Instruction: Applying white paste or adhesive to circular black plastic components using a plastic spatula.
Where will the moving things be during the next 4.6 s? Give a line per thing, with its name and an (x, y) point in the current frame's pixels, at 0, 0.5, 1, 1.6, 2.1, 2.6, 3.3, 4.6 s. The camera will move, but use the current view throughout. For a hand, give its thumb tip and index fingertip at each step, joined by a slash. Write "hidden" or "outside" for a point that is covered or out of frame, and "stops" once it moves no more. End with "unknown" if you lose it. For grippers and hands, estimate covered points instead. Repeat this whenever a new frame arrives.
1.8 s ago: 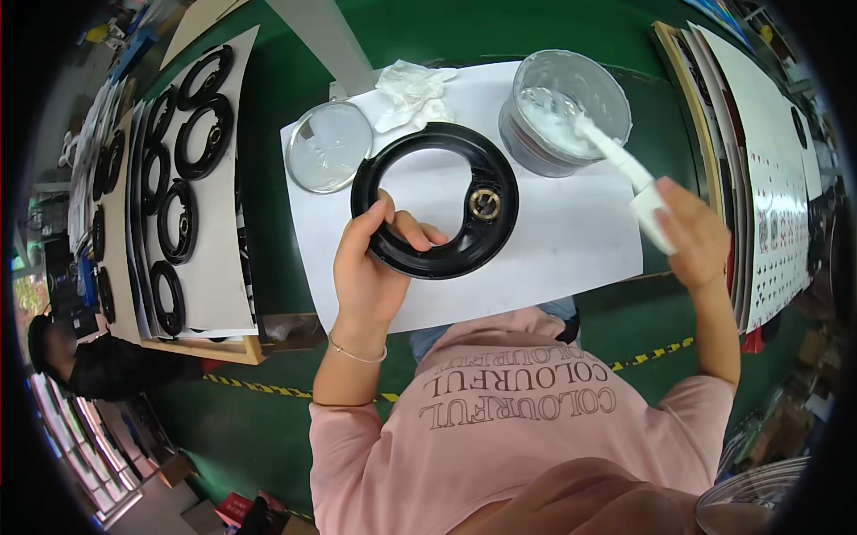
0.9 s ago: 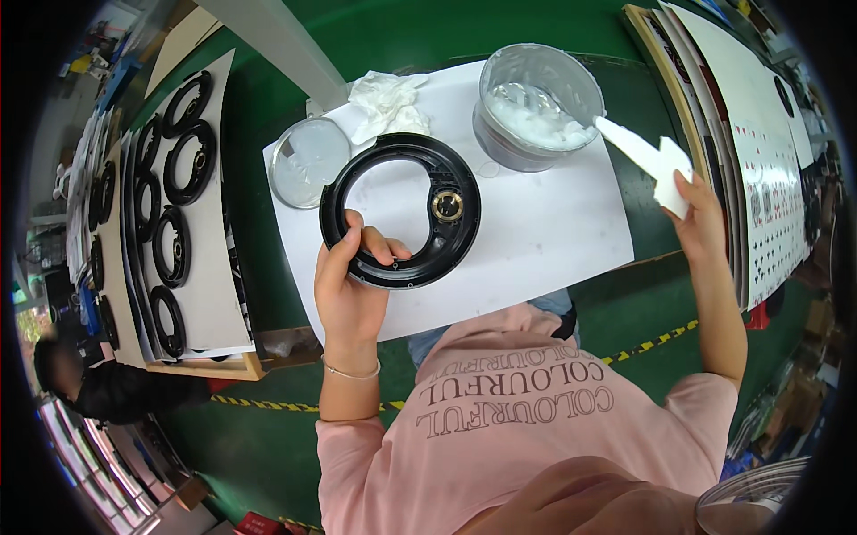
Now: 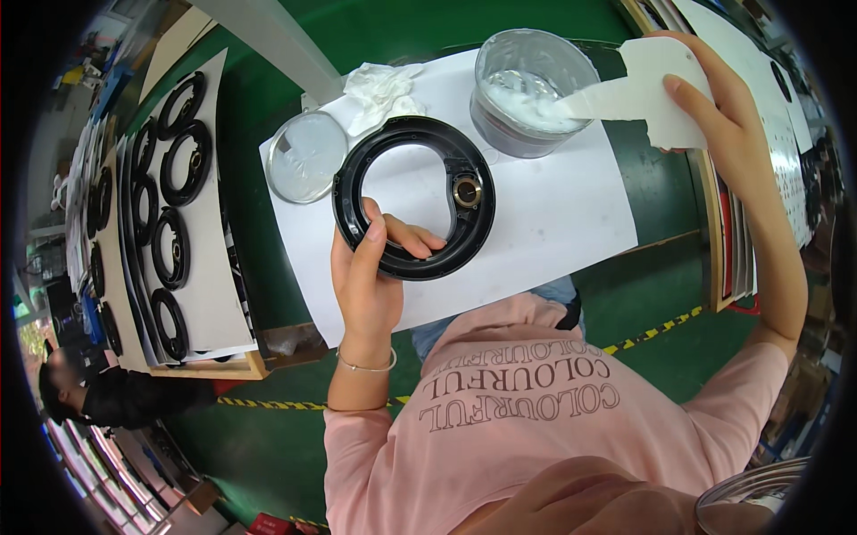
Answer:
black plastic ring with brass insert: (414, 198) (403, 186) (426, 149) (438, 152) (426, 155) (416, 146) (395, 166) (422, 162)
white plastic spatula: (640, 96) (612, 75) (597, 155) (601, 176) (617, 129) (603, 142) (602, 157) (591, 171)
left hand: (371, 223)/(384, 206) (372, 214)/(370, 204) (378, 168)/(376, 163) (393, 168)/(390, 161) (393, 176)/(387, 164) (410, 186)/(399, 167) (400, 223)/(360, 155) (449, 229)/(394, 168)
right hand: (673, 79)/(652, 41) (656, 61)/(638, 38) (660, 191)/(666, 186) (660, 211)/(667, 213) (700, 148)/(687, 130) (670, 153)/(663, 121) (641, 205)/(636, 192) (641, 188)/(637, 155)

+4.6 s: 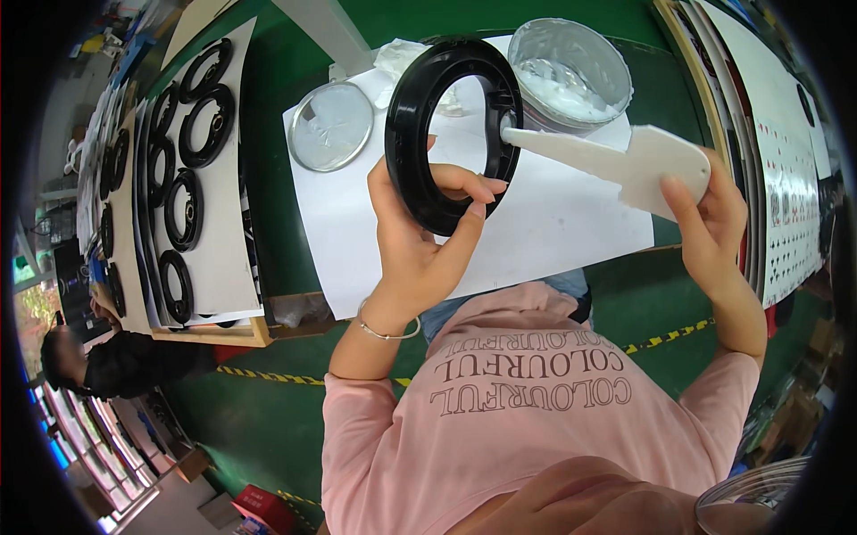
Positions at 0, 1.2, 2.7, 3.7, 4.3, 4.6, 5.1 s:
black plastic ring with brass insert: (454, 135) (463, 135) (422, 131) (419, 140) (380, 164) (384, 164) (387, 155)
white plastic spatula: (619, 163) (665, 164) (622, 129) (666, 145) (585, 56) (569, 35) (644, 122)
left hand: (474, 205)/(427, 138) (475, 196)/(417, 118) (430, 187)/(373, 126) (405, 184)/(371, 143) (385, 199)/(352, 178) (389, 200)/(354, 178) (397, 201)/(346, 173)
right hand: (666, 184)/(665, 153) (718, 209)/(725, 176) (660, 179)/(649, 161) (690, 168)/(681, 152) (647, 87)/(616, 62) (634, 65)/(605, 43) (689, 163)/(674, 148)

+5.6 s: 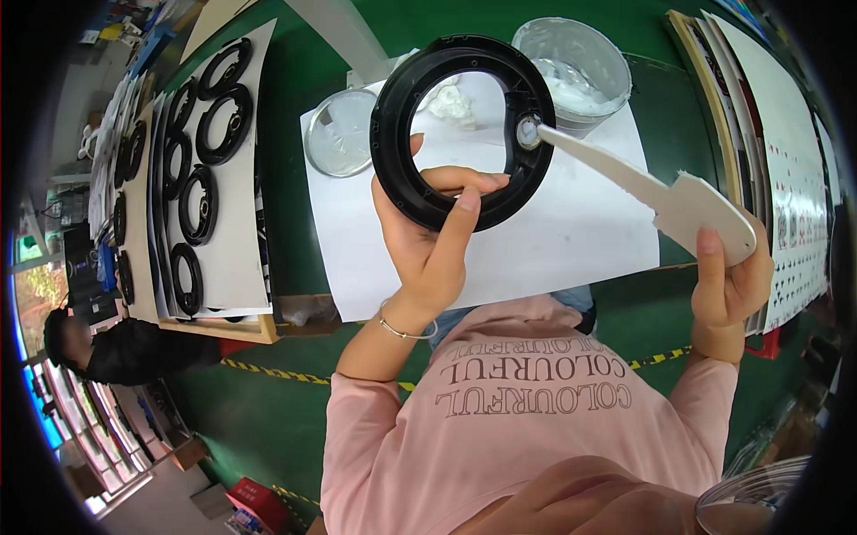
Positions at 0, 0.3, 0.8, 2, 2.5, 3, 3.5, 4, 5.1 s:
black plastic ring with brass insert: (462, 134) (466, 133) (472, 132) hidden (433, 123) (430, 114) (417, 126) (453, 131) (452, 123)
white plastic spatula: (652, 193) (647, 188) (628, 190) (594, 171) (598, 153) (679, 120) (676, 183) (651, 141) (622, 161)
right hand: (703, 230)/(715, 199) (691, 224)/(698, 203) (676, 233)/(669, 212) (642, 222)/(645, 195) (653, 201)/(651, 172) (746, 165)/(751, 144) (703, 225)/(697, 208) (705, 170)/(708, 139) (685, 196)/(672, 174)

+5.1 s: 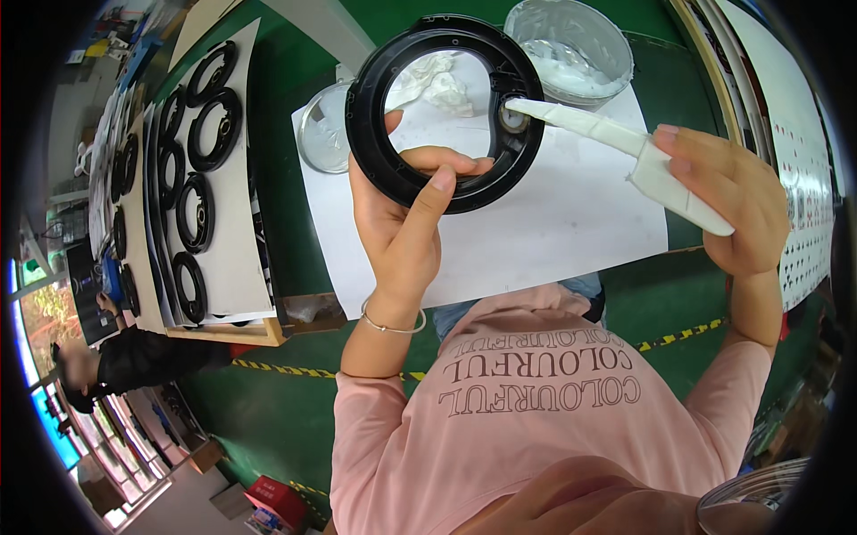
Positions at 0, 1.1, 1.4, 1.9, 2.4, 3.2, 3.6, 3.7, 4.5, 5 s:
black plastic ring with brass insert: (446, 114) (442, 125) (458, 117) (466, 120) (464, 122) (794, 93) (785, 77) stops
white plastic spatula: (629, 147) (631, 120) (714, 156) (642, 135) (676, 59) (590, 33) (561, 17) (622, 29) (693, 6) (660, 40)
black plastic ring with brass insert: (195, 213) (195, 213) (195, 213) (195, 213) (195, 213) (195, 213) (195, 213) (195, 213) (208, 209) (349, 203)
left hand: (445, 172)/(398, 115) (426, 170)/(393, 128) (453, 170)/(416, 119) (463, 175)/(420, 122) (445, 172)/(412, 118) unknown
right hand: (697, 184)/(683, 161) (665, 167)/(653, 151) (745, 207)/(749, 180) (704, 143)/(694, 114) (723, 96)/(722, 70) (622, 82)/(609, 47) (614, 95)/(624, 67) (637, 99)/(639, 67) (743, 62)/(746, 59) (681, 18)/outside

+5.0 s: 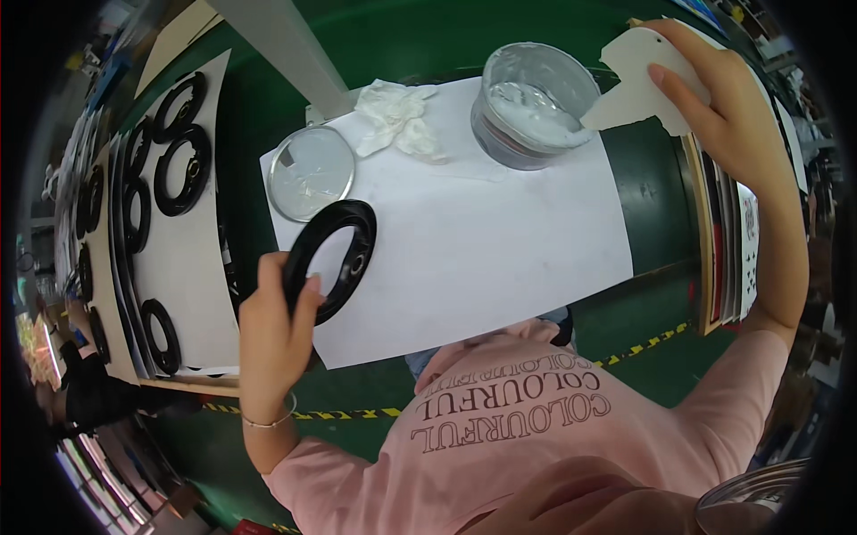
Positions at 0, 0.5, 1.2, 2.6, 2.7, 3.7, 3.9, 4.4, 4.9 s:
white plastic spatula: (636, 91) (630, 98) (618, 126) (642, 94) (641, 89) (613, 200) (616, 195) (606, 214) (604, 236)
black plastic ring with brass insert: (329, 261) (342, 267) (407, 230) (344, 293) (341, 291) (439, 214) (453, 222) (449, 228) (447, 232)
left hand: (310, 278)/(295, 265) (335, 313)/(323, 272) (359, 245)/(368, 212) (379, 221)/(377, 186) (379, 218)/(378, 181) (405, 217)/(403, 180) (410, 218)/(414, 180) (401, 217)/(411, 179) (401, 224)/(411, 184)
right hand: (660, 70)/(644, 28) (659, 75)/(644, 52) (663, 144)/(654, 110) (678, 133)/(658, 84) (675, 134)/(656, 88) (655, 235)/(666, 227) (662, 227)/(665, 216) (658, 236)/(669, 226) (665, 251)/(663, 255)

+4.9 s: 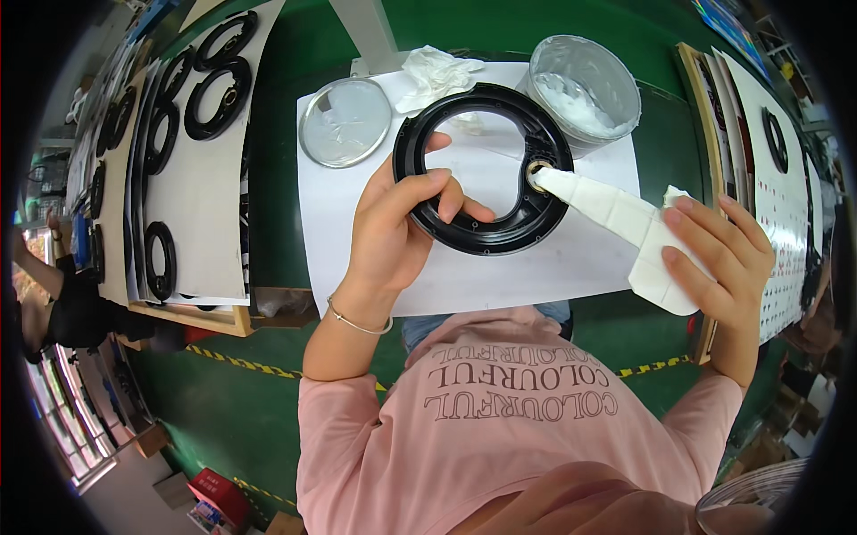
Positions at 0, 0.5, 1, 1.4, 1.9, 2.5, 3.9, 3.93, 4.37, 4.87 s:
white plastic spatula: (627, 225) (680, 154) (641, 213) (630, 230) (709, 154) (639, 195) (636, 205) (632, 212) (617, 243) (628, 229)
black plastic ring with brass insert: (483, 169) (476, 169) (483, 176) (486, 176) (480, 176) (451, 190) (471, 175) stops
left hand: (432, 171)/(448, 138) (420, 174)/(439, 138) (424, 170)/(451, 141) (427, 170)/(454, 142) (422, 175)/(444, 143) (454, 243)/(435, 161) (414, 193)/(429, 158) (415, 193)/(431, 158) (419, 190)/(438, 158) (421, 196)/(436, 158)
right hand: (682, 253)/(682, 252) (724, 187)/(733, 151) (688, 250)/(696, 228) (687, 262)/(688, 252) (752, 207)/(759, 175) (669, 247)/(653, 226) (693, 255)/(692, 232) (687, 258)/(688, 241) (665, 283)/(670, 284) (671, 267)/(685, 263)

